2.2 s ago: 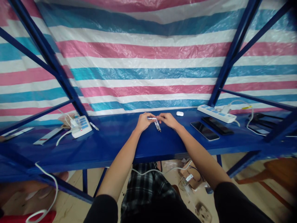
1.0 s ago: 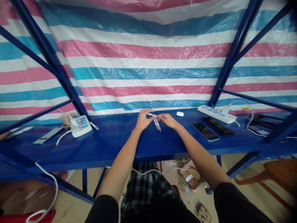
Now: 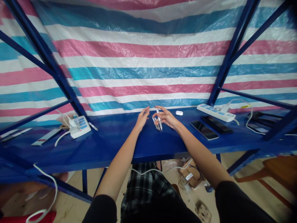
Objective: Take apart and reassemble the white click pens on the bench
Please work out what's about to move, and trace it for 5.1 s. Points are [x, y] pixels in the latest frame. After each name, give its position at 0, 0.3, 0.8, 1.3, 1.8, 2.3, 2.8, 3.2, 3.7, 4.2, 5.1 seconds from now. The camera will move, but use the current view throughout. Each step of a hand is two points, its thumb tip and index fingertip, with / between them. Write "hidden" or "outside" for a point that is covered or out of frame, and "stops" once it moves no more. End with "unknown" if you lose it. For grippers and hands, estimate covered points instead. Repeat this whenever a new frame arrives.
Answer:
white click pen: [159, 119] [160, 119] [164, 119] [165, 123] stops
white click pen: [157, 125] [157, 125] [157, 125] [157, 125] [157, 125] [157, 125] [157, 125] [157, 125] [156, 125] [153, 115] [153, 116]
smartphone: [204, 130] [204, 130] [204, 130] [204, 130] [202, 129] [202, 128] stops
left hand: [149, 109]/[150, 107] [149, 110]/[150, 108] [153, 113]/[153, 112] [152, 114]/[154, 114] [152, 114]/[154, 114] [153, 115]/[154, 114] [153, 117]/[154, 115] [152, 121]/[157, 122] [150, 121]/[155, 123] [153, 117]/[157, 111] [153, 117]/[154, 116]
right hand: [157, 115]/[155, 108] [157, 115]/[155, 107] [161, 120]/[161, 115] [185, 119]/[184, 115] [199, 131]/[207, 120] [201, 131]/[204, 128] [200, 128]/[204, 122] [161, 124]/[163, 125] [154, 124]/[158, 125] [154, 117]/[154, 118] [154, 115]/[155, 114]

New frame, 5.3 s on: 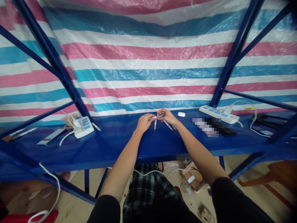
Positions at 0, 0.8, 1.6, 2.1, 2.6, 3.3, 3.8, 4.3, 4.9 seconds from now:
white click pen: [155, 117] [155, 117] [152, 118] [148, 117] stops
right hand: [156, 118]/[158, 114] [155, 117]/[157, 114] [158, 118]/[158, 115] [163, 114]/[162, 111] [162, 115]/[160, 113] stops

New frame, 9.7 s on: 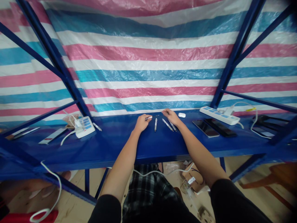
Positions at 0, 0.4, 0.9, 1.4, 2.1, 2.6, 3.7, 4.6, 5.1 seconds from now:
white click pen: [148, 118] [149, 118] [153, 119] [153, 119] [153, 119] [154, 119] [153, 117] [159, 119] [162, 125]
left hand: [151, 118]/[153, 117] [151, 119]/[153, 117] [155, 121]/[155, 118] [156, 121]/[155, 119] [155, 121]/[155, 119] [155, 121]/[155, 119] [150, 112]/[147, 108] [154, 117]/[155, 115] [153, 123]/[155, 125]
right hand: [163, 113]/[162, 112] [162, 116]/[159, 115] [158, 120]/[157, 118] [157, 119]/[156, 120] [156, 119]/[156, 120] [156, 118]/[156, 119] [155, 118]/[155, 120] [156, 117]/[156, 108] [159, 121]/[160, 115]

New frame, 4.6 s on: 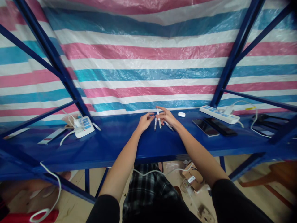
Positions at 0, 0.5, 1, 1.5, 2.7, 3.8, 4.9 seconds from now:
white click pen: [159, 118] [162, 125] stops
white click pen: [155, 124] [152, 125] [151, 123] [154, 117] [155, 117] [153, 119] [149, 119]
left hand: [154, 117]/[155, 115] [152, 123]/[154, 124] [150, 122]/[153, 122] [155, 118]/[156, 116] [155, 118]/[156, 117] [154, 120]/[155, 118] [152, 119]/[153, 119]
right hand: [156, 116]/[155, 107] [159, 120]/[160, 115] [159, 115]/[159, 116] [156, 114]/[157, 120] [154, 119]/[155, 115] [155, 119]/[155, 117] [160, 117]/[158, 115]

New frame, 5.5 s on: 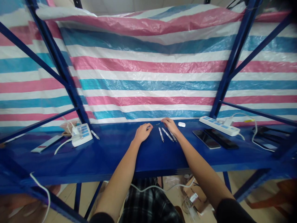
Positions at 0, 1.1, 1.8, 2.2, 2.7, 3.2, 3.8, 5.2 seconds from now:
right hand: [162, 121]/[160, 122] [161, 123]/[162, 123] [158, 125]/[158, 125] [155, 128]/[156, 126] [161, 123]/[160, 123] [160, 126]/[159, 124] [157, 129]/[155, 128] [155, 128]/[156, 131]

